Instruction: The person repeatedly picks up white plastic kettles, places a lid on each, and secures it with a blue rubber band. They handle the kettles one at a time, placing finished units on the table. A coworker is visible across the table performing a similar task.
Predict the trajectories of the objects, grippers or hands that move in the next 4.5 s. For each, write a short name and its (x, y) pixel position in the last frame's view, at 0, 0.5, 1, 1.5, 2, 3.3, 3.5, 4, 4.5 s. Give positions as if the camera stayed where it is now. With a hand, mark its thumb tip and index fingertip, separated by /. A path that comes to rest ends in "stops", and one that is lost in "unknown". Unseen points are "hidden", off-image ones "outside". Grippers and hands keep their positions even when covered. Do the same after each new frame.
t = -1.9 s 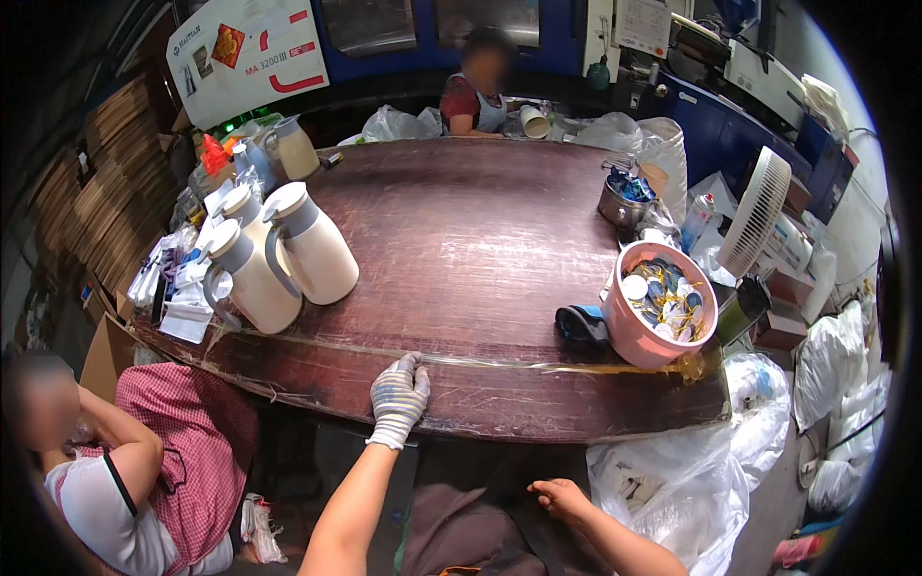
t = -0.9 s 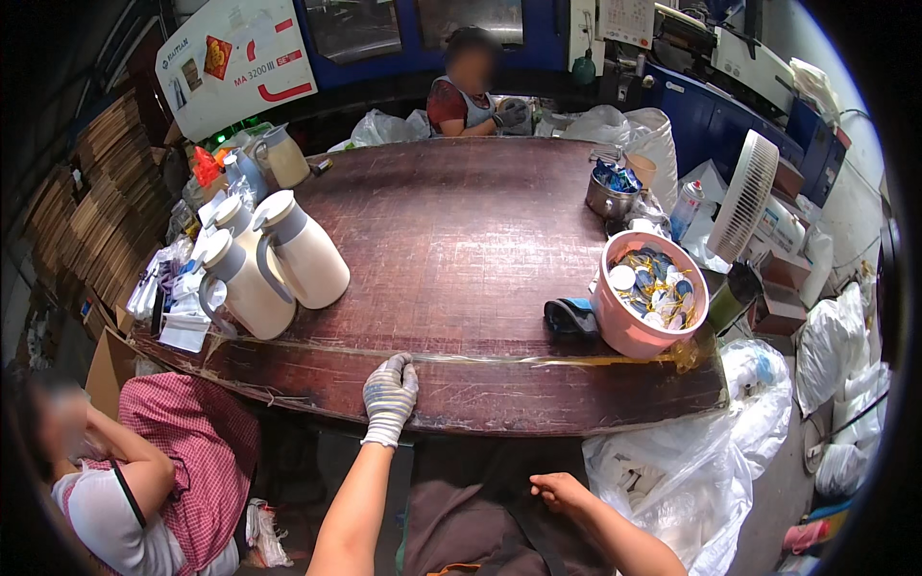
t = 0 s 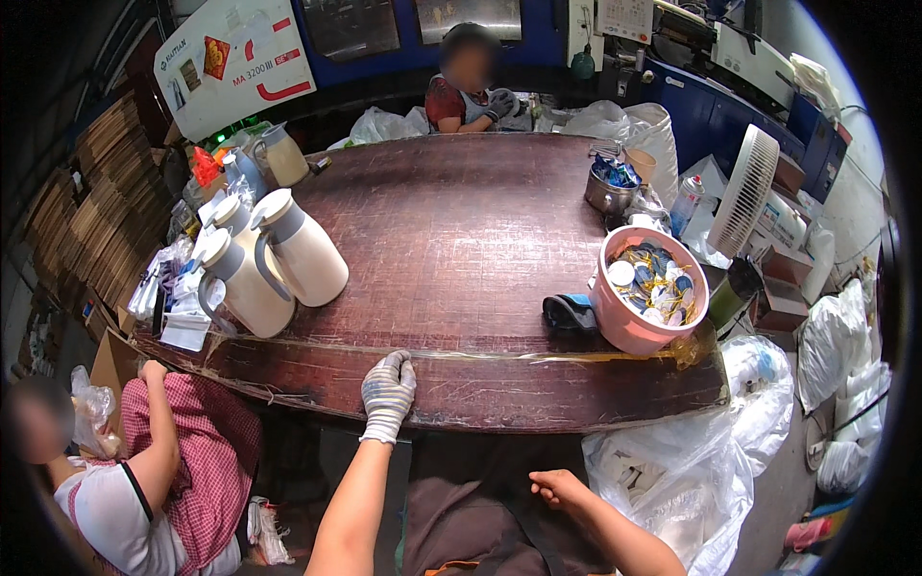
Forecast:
white kettle with grey handle: hidden hidden (468, 125) (468, 125) (486, 249) (531, 503) (539, 508) (496, 531) (514, 514)
white kettle lid with grey lever: hidden hidden hidden hidden hidden (635, 489) (590, 483) (529, 543) (558, 467)
right hand: (532, 474)/(535, 490) (532, 474)/(534, 490) (532, 475)/(537, 491) (519, 303)/(523, 274) (493, 269)/(501, 245) (635, 474)/(620, 474) (574, 506)/(590, 452) outside/(499, 558) (549, 506)/(546, 446)

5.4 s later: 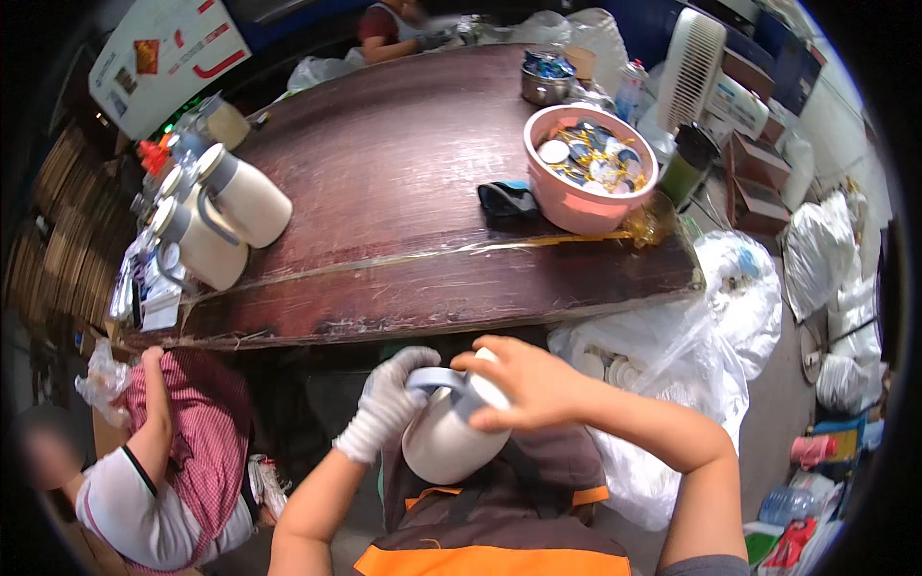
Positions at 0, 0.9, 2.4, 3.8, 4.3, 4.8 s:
white kettle with grey handle: (455, 429) (448, 392) (415, 392) (386, 400) (300, 343) (233, 248)
white kettle lid with grey lever: (490, 383) (395, 276) (377, 315) (353, 327) (274, 282) (192, 212)
round blue tag with gold elastic: hidden hidden (390, 358) (473, 398) (240, 341) (210, 264)
left hand: (436, 380)/(435, 357) (476, 425)/(485, 423) (387, 354)/(389, 351) (387, 382)/(376, 367) (266, 353)/(247, 326) (235, 283)/(213, 287)
right hand: (475, 426)/(461, 364) (518, 205)/(509, 187) (500, 349)/(478, 337) (480, 417)/(469, 415) (517, 385)/(511, 363) (542, 388)/(537, 368)

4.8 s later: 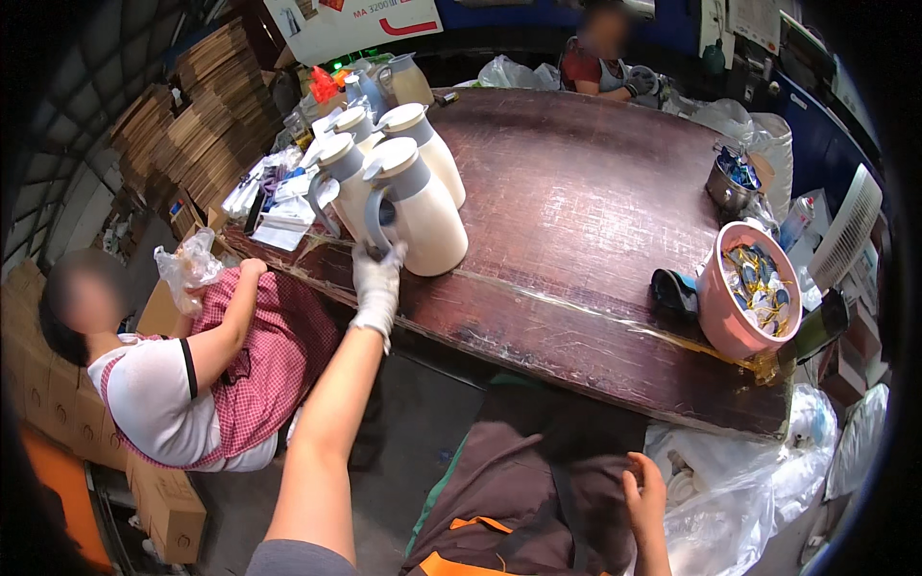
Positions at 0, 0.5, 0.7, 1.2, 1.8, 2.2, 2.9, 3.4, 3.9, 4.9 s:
white kettle with grey handle: (421, 213) (432, 202) (423, 173) (430, 147) stops
white kettle with grey handle: hidden hidden hidden (612, 78) (612, 78) (638, 246) (570, 410) (568, 448) (558, 470) (568, 465)
white kettle lid with grey lever: (392, 157) (407, 150) (402, 123) (410, 102) stops
left hand: (404, 245)/(376, 236) (461, 276)/(458, 252) (446, 248)/(434, 227) (473, 260)/(468, 256) (541, 304)/(537, 290) (537, 301)/(534, 288) (587, 356)/(592, 314) (557, 405)/(560, 390) (560, 442)/(564, 425) (567, 459)/(577, 434)
right hand: (628, 476)/(634, 457) (661, 374)/(666, 360) (657, 373)/(659, 367) (655, 380)/(653, 372) (659, 349)/(673, 324) (633, 229)/(654, 183) (628, 452)/(651, 411) (593, 466)/(621, 406) (594, 485)/(612, 437) (675, 497)/(694, 480)

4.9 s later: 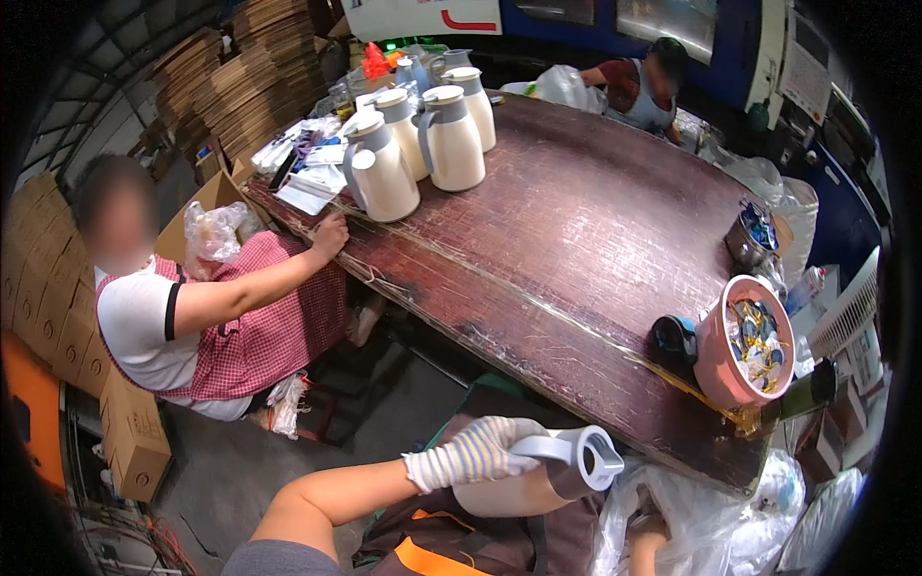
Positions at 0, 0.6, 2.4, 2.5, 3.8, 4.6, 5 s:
white kettle with grey handle: (536, 475) (550, 484) (500, 488) (510, 489) (538, 461) stops
white kettle lid with grey lever: hidden (603, 477) (564, 490) (575, 482) (584, 400) (583, 390) (579, 390)
round blue tag with gold elastic: hidden hidden hidden hidden (776, 358) (783, 356) (573, 455)
left hand: (538, 467)/(551, 445) (522, 496)/(540, 465) (551, 454)/(549, 439) (552, 467)/(550, 447) (553, 461)/(559, 469) (557, 448)/(561, 455) (533, 424)/(543, 428)
right hand: (634, 526)/(655, 513) (578, 514)/(625, 474) (548, 496)/(558, 464) (561, 481)/(573, 451) (767, 361)/(780, 349) (790, 353)/(792, 353) (600, 450)/(597, 448)

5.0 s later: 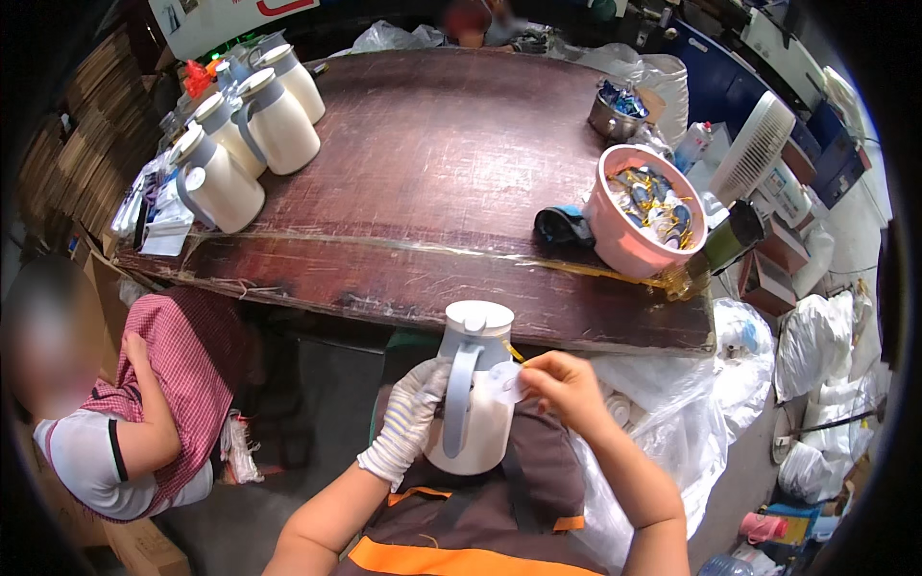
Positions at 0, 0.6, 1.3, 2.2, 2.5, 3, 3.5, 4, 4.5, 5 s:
white kettle with grey handle: (473, 393) (466, 395) (446, 403) (305, 324) (298, 287) (266, 183) (260, 167) (261, 149) stops
white kettle lid with grey lever: (478, 315) (479, 315) (460, 330) (306, 249) (270, 192) (239, 135) (233, 124) (231, 112) stops
round blue tag with gold elastic: (504, 382) (461, 355) (536, 371) (282, 296) (235, 222) (261, 163) hidden hidden hidden hidden
left hand: (447, 368)/(461, 367) (444, 363)/(443, 352) (432, 382)/(426, 353) (311, 313)/(292, 280) (254, 245)/(244, 229) (256, 196)/(236, 197) (319, 238)/(302, 221) (304, 204)/(285, 194) (344, 226)/(330, 215) (444, 263)/(438, 248)
right hand: (529, 366)/(526, 365) (506, 371)/(489, 340) (529, 380)/(540, 382) (517, 417)/(516, 414) (497, 420)/(494, 417) (507, 413)/(504, 414) (557, 301)/(556, 303) (554, 306)/(554, 302) (547, 297)/(548, 286) (532, 282)/(540, 282)

